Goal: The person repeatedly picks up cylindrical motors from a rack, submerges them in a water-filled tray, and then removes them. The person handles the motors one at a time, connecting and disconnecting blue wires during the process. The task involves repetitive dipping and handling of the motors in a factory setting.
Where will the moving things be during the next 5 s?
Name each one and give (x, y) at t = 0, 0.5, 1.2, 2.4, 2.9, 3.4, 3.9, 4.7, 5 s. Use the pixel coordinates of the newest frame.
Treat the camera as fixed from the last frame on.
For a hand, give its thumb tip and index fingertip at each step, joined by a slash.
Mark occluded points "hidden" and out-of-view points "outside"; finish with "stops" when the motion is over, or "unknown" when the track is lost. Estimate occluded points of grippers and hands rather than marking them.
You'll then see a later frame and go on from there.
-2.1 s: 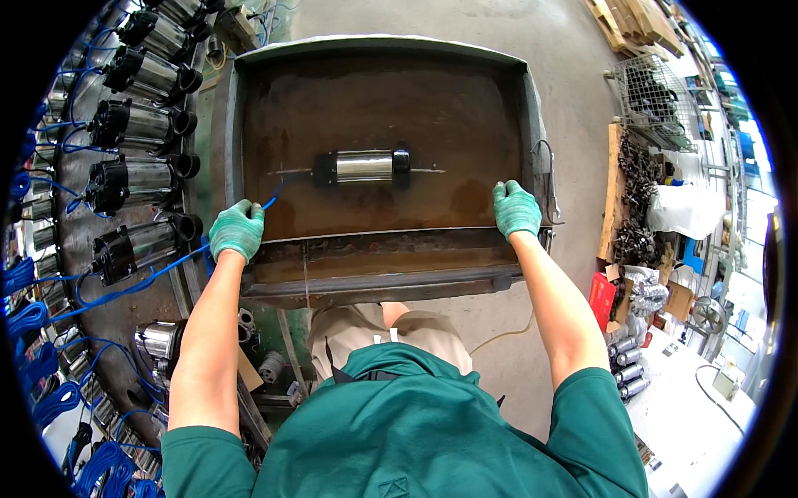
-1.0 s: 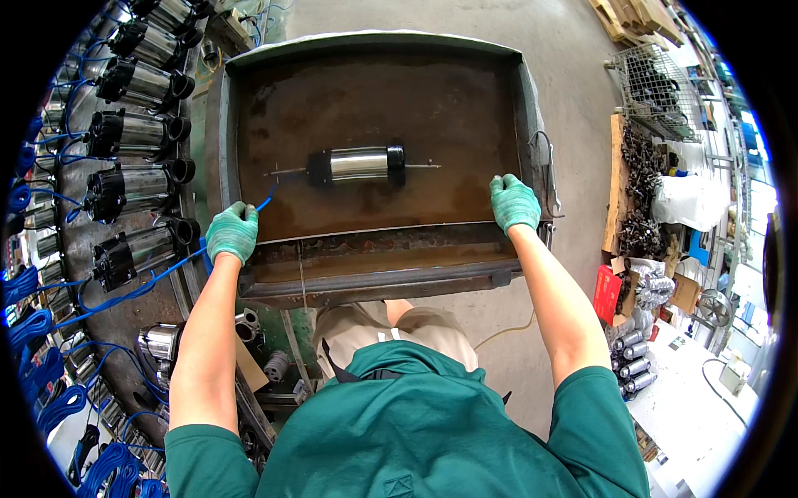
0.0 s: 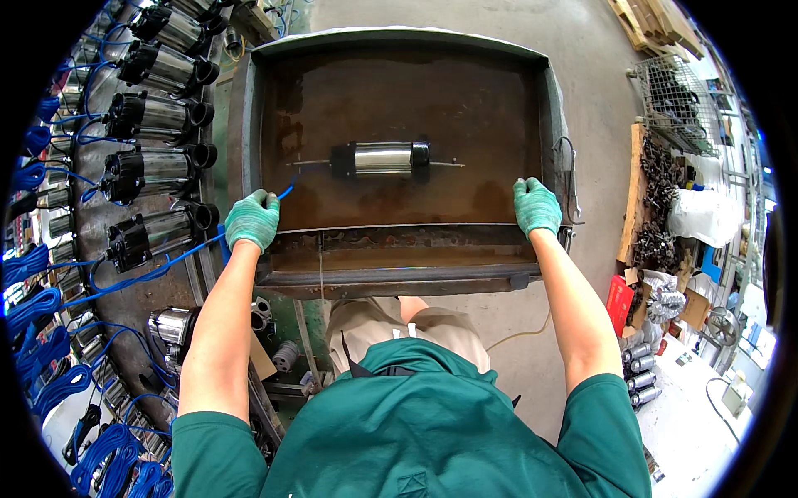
steel cylindrical motor with black end caps and blue cable: (382, 158) (382, 158) (382, 158) (382, 158) (395, 154) (399, 156) (391, 170) stops
left hand: (273, 195)/(266, 202) (272, 194)/(266, 201) (271, 195)/(265, 200) (262, 196)/(257, 187) (401, 155)/(392, 149) (411, 147)/(399, 147) (385, 165)/(370, 162) (380, 176)/(366, 175) (379, 175)/(366, 175)

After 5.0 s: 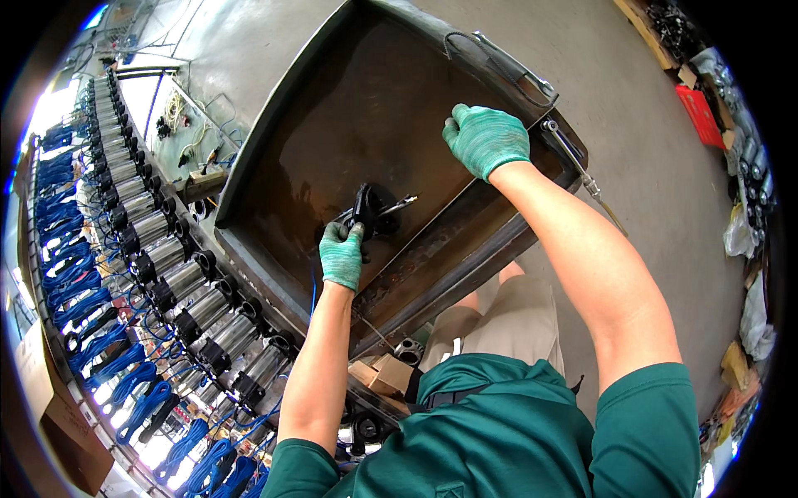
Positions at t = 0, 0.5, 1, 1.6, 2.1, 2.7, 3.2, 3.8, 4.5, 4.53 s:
steel cylindrical motor with black end caps and blue cable: (367, 214) (315, 256) (329, 335) (389, 314) (392, 314) (403, 294) (397, 308) stops
thin metal tube fitting: hidden (266, 295) (290, 381) (340, 361) (344, 346) (361, 321) (356, 336) (360, 327) (358, 336) (354, 337)
left hand: (360, 224)/(348, 235) (316, 277)/(307, 295) (359, 331)/(344, 348) (445, 316)/(424, 319) (323, 349)/(315, 343) (347, 318)/(357, 328) (362, 344)/(348, 334) (342, 319)/(358, 319) (348, 331)/(344, 326) (352, 335)/(345, 329)
right hand: (454, 123)/(464, 123) (404, 191)/(404, 162) (407, 276)/(398, 270) (469, 253)/(464, 245) (443, 269)/(430, 252) (411, 280)/(398, 272) stops

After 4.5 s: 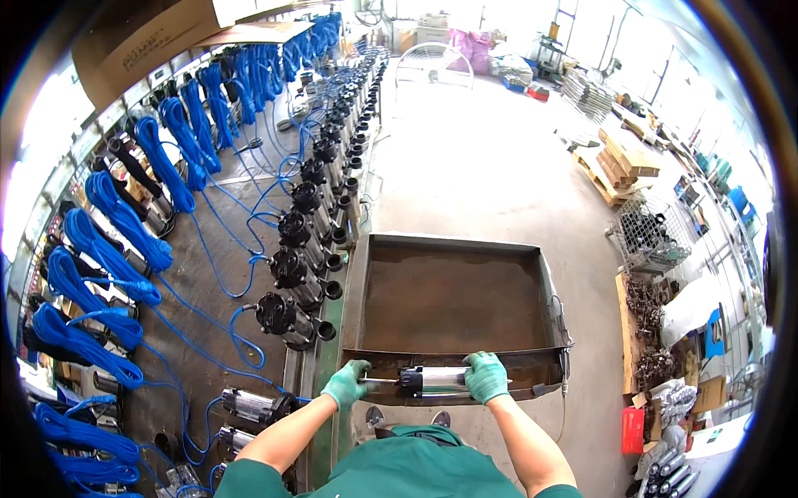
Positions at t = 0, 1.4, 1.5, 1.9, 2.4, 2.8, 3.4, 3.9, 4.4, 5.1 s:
thin metal tube fitting: (378, 380) (378, 379) (378, 380) (365, 371) (355, 364) stops
left hand: (370, 379)/(367, 372) (368, 388)/(370, 372) (365, 391)/(369, 374) (354, 361)/(356, 372) (342, 381)/(333, 372) (390, 396)/(390, 361) (417, 397)/(417, 362) stops
right hand: (469, 369)/(467, 362) (472, 367)/(470, 361) (472, 367)/(470, 361) (472, 367)/(470, 361) (470, 368)/(469, 361) (482, 350)/(483, 346) (493, 381)/(492, 386) (494, 380)/(496, 388) (498, 376)/(494, 379) (493, 387)/(489, 382)

